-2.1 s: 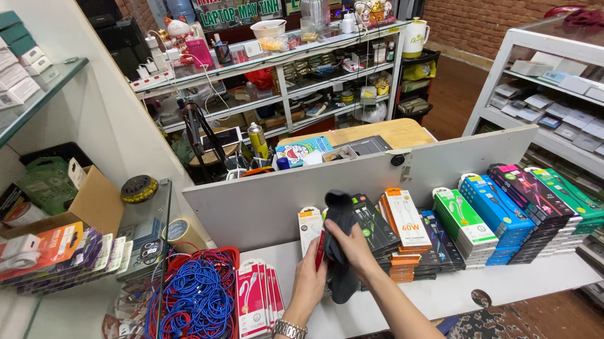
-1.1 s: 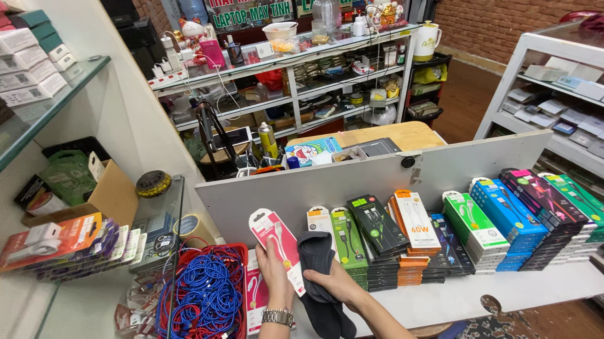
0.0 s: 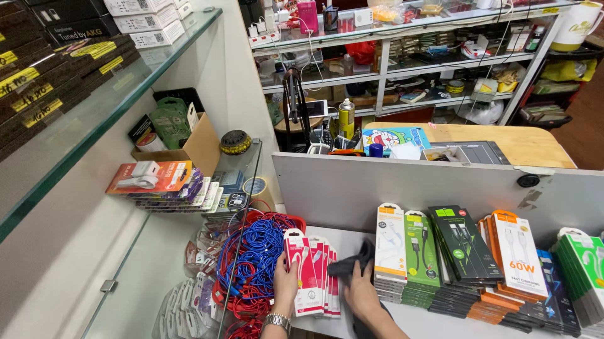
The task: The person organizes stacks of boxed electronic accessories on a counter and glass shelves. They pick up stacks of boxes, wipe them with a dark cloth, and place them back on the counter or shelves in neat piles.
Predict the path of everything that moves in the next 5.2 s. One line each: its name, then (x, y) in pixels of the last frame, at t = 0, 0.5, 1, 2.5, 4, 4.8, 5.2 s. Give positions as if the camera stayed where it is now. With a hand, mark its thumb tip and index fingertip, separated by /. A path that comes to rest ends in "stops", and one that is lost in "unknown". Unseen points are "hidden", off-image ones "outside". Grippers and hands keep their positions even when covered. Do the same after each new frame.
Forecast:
stack of red and white cable boxes: (322, 275) (315, 274) (322, 264) outside hidden hidden hidden
left hand: (294, 263)/(288, 254) (298, 278)/(297, 286) (316, 278)/(307, 265) (294, 333)/(301, 314) unknown
right hand: (346, 290)/(357, 264) (316, 288)/(324, 288) (325, 277)/(325, 268) (322, 314)/(307, 300) unknown

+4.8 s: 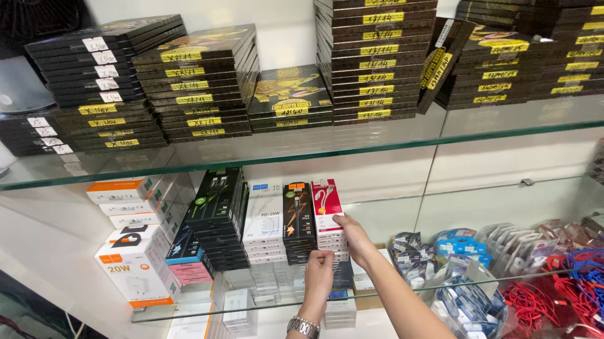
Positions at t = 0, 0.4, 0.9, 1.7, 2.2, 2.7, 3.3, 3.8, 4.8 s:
stack of red and white cable boxes: (327, 211) (332, 227) stops
stack of red and white cable boxes: outside outside outside outside outside outside outside outside (398, 246)
left hand: (329, 254)/(330, 257) (364, 261)/(372, 265) (502, 317)/(510, 324) outside outside outside outside outside (377, 256)/(364, 241)
right hand: (336, 216)/(330, 215) (382, 234)/(376, 234) (539, 307)/(516, 296) outside outside outside outside outside (411, 259)/(397, 255)

